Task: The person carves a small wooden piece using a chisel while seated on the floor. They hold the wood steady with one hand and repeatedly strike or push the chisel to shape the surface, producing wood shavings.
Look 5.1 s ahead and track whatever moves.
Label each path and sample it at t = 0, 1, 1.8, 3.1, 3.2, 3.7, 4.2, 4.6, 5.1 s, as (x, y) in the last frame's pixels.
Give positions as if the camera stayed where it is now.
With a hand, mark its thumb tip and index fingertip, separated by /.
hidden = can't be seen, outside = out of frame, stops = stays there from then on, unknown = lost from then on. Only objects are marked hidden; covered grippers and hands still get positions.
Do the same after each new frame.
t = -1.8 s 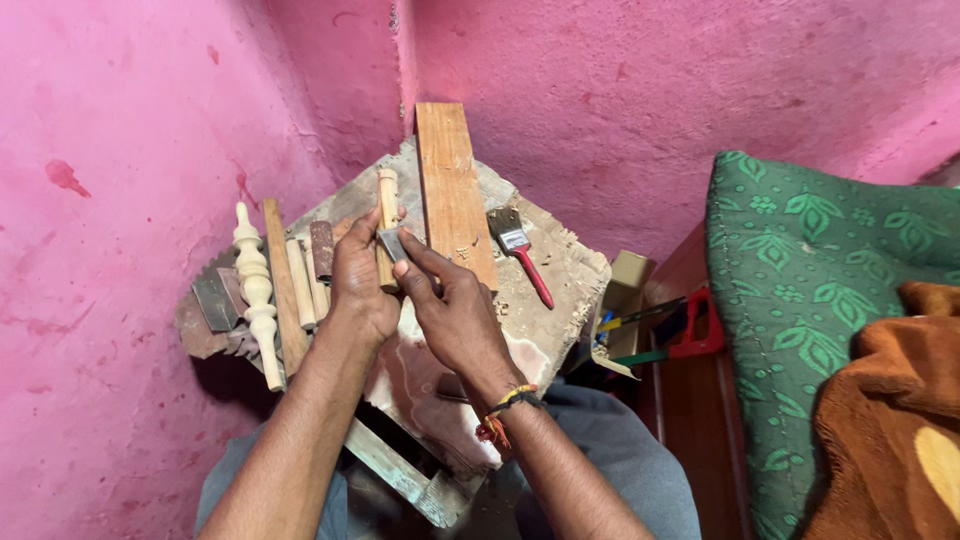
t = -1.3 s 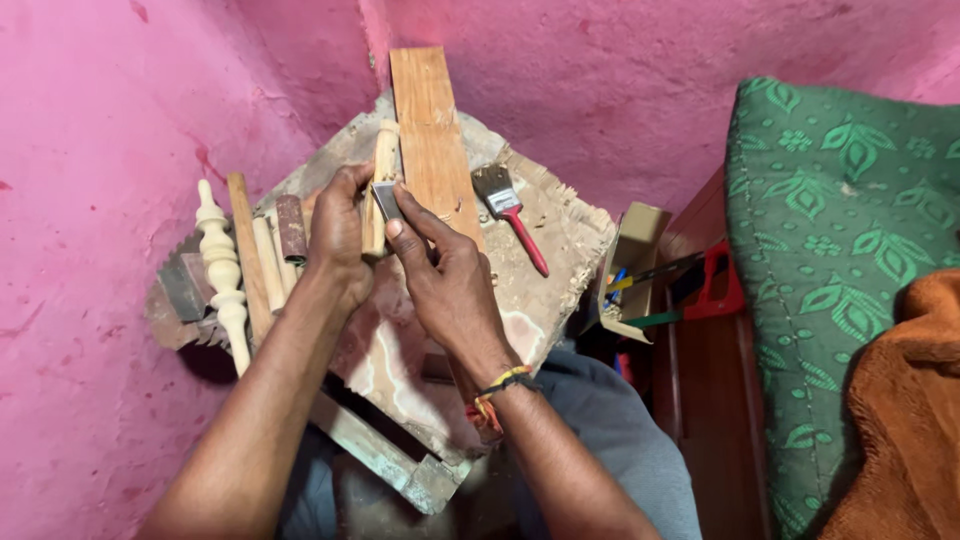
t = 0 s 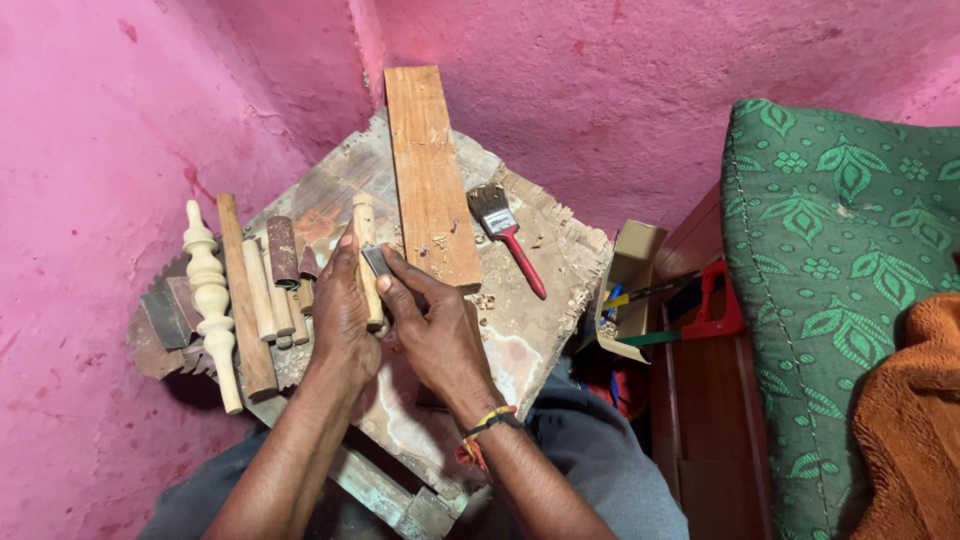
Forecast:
small carved wooden dowel: (367, 261) (380, 280) (312, 401) (434, 360) (431, 365) (444, 378) (446, 362) (448, 369) (457, 375)
chisel with wooden handle: (378, 264) (482, 341) (468, 382) (520, 382) (513, 380) (507, 441) (497, 457) (491, 454) (595, 349)
small brown sanding block: (432, 397) (432, 397) (432, 397) (466, 401) (481, 415) stops
left hand: (348, 240)/(366, 233) (371, 257)/(404, 266) (323, 406)/(333, 395) (447, 375)/(420, 347) (448, 366)/(417, 335) (463, 445)/(444, 372) (461, 433)/(446, 368) (468, 438)/(446, 372) (479, 443)/(454, 376)
right hand: (386, 283)/(391, 255) (493, 237)/(474, 266) (464, 426)/(480, 402) (481, 391)/(496, 380) (485, 371)/(492, 366) (494, 501)/(498, 484) (497, 529)/(505, 503) (485, 506)/(490, 496) (575, 389)/(568, 383)

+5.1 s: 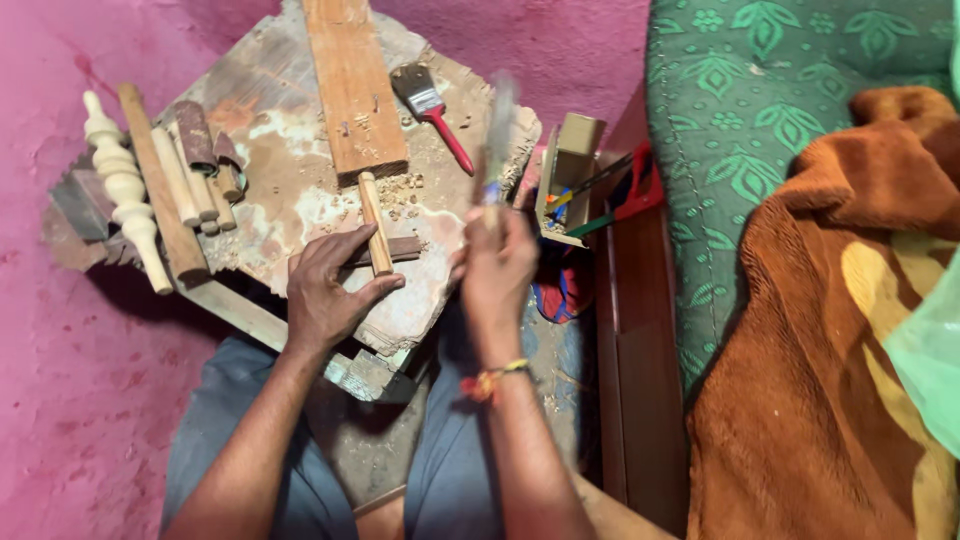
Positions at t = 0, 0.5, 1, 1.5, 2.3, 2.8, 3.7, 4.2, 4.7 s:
small carved wooden dowel: (375, 225) (382, 208) (370, 221) (374, 223) (378, 218) (373, 196) (374, 206) (377, 221) (378, 213)
chisel with wooden handle: (492, 180) (647, 198) (464, 270) (416, 336) (430, 346) (414, 276) (413, 306) (421, 331) (414, 325)
left hand: (403, 284)/(373, 227) (404, 284)/(374, 226) (395, 284)/(369, 226) (379, 290)/(358, 230) (385, 280)/(363, 232) (391, 277)/(363, 228) (385, 290)/(366, 242) (390, 281)/(363, 235) (385, 291)/(367, 240)
right hand: (476, 217)/(473, 216) (615, 244)/(606, 249) (457, 311)/(468, 288) (419, 379)/(430, 333) (436, 382)/(443, 343) (419, 330)/(430, 301) (422, 348)/(428, 313) (435, 360)/(438, 325) (425, 370)/(428, 317)

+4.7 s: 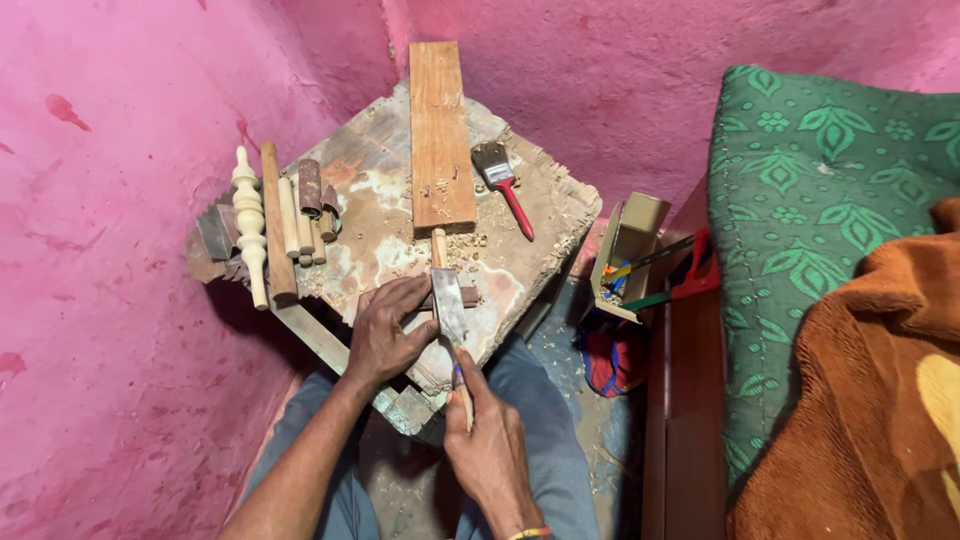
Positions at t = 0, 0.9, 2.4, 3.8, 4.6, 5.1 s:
chisel with wooden handle: (456, 360) (461, 351) (461, 342) (454, 310) (619, 302) (588, 306)
right hand: (460, 402)/(469, 356) (461, 394)/(464, 359) (466, 384)/(469, 349) (455, 349)/(459, 314) (602, 316)/(629, 290) (567, 323)/(597, 290)

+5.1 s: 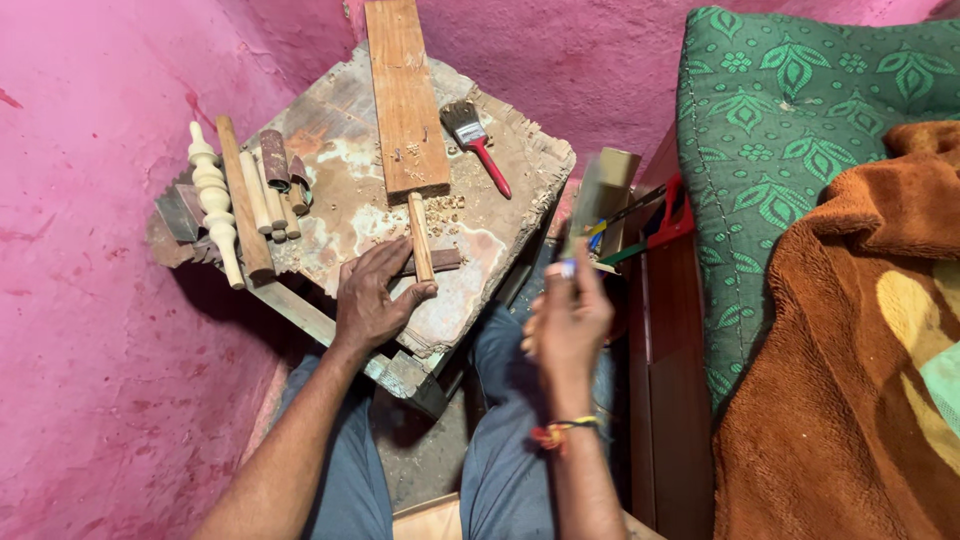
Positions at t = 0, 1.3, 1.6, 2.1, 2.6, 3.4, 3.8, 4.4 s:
chisel with wooden handle: (571, 258) (453, 312) (453, 337) (451, 297) (447, 315) (434, 250) (448, 335) (438, 290)
right hand: (551, 275)/(579, 241) (452, 336)/(462, 303) (458, 347)/(461, 316) (451, 333)/(454, 302) (450, 320)/(452, 292) (433, 290)/(437, 265) (455, 350)/(459, 321) (438, 312)/(444, 284)

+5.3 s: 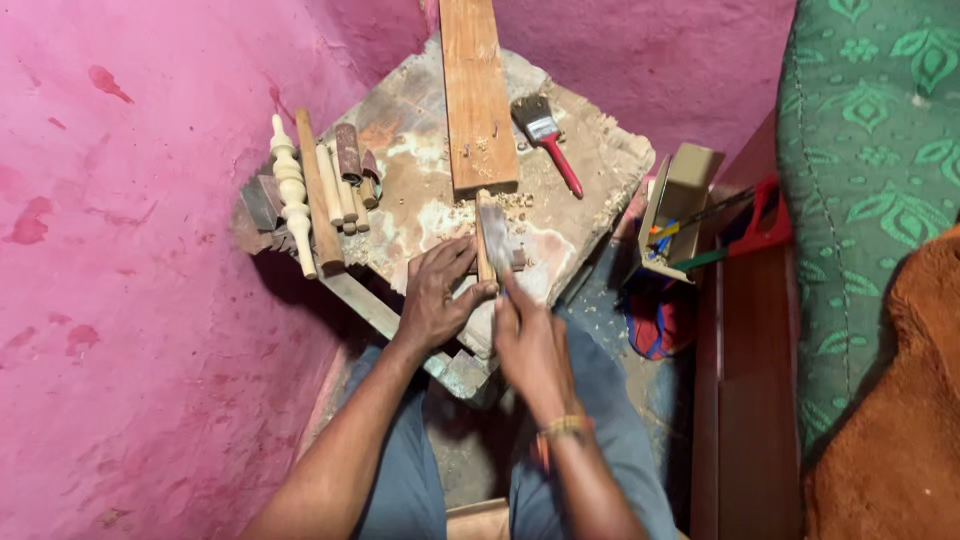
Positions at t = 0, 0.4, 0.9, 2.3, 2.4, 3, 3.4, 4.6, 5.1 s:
chisel with wooden handle: (504, 279) (519, 313) (525, 311) (527, 247) (527, 247) (503, 342) (496, 327) (501, 336) (505, 348)
small brown sanding block: (516, 261) (516, 261) (516, 261) (494, 277) (519, 288) stops
left hand: (491, 300)/(470, 257) (469, 284)/(460, 242) (492, 318)/(467, 252) (490, 300)/(462, 238) (488, 303)/(459, 239) (477, 299)/(460, 263) stops
right hand: (498, 316)/(503, 289) (521, 337)/(523, 309) (512, 339)/(533, 313) (504, 278)/(527, 275) (509, 285)/(531, 276) (503, 388)/(515, 352) (504, 381)/(513, 349) (506, 375)/(515, 342) (508, 371)/(516, 340)

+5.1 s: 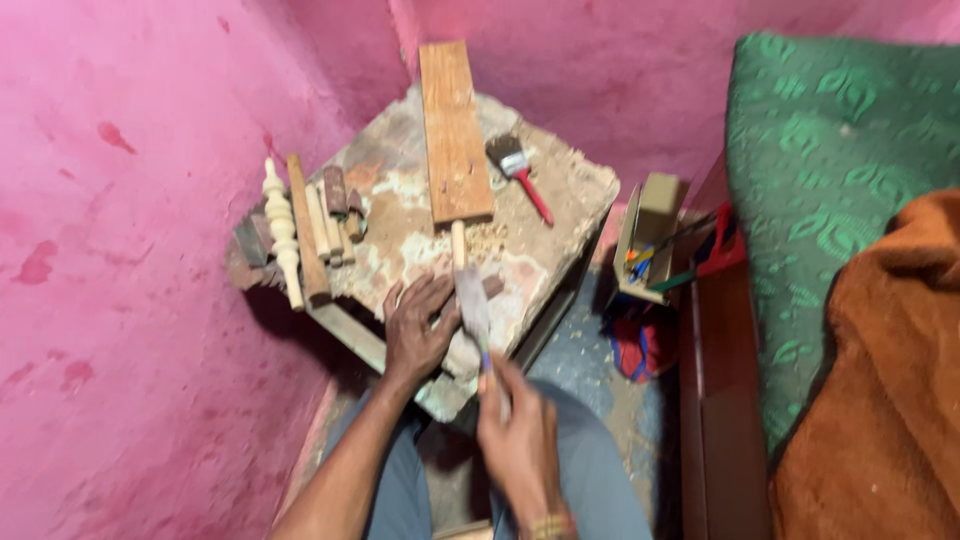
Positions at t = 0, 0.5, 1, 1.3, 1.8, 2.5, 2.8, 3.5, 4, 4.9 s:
small carved wooden dowel: (459, 258) (461, 254) (458, 268) (457, 263) (457, 261) (464, 253) (458, 262) (458, 251) (452, 250) (418, 238)
chisel with wooden handle: (485, 349) (484, 345) (478, 305) (505, 320) (489, 344) (483, 359) (479, 364) (477, 339) (503, 286) (518, 226)
left hand: (461, 309)/(449, 279) (465, 310)/(453, 280) (468, 319)/(452, 289) (467, 315)/(454, 276) (465, 306)/(452, 273) (459, 307)/(452, 276) (460, 305)/(453, 274) (460, 304)/(452, 272) (448, 290)/(439, 256) (390, 273)/(396, 257)
right hand: (487, 371)/(495, 342) (490, 373)/(498, 344) (482, 342)/(493, 315) (508, 364)/(516, 337) (495, 377)/(504, 347) (486, 384)/(495, 356) (482, 370)/(492, 348) (476, 344)/(487, 323) (500, 325)/(509, 301) (501, 269)/(520, 256)

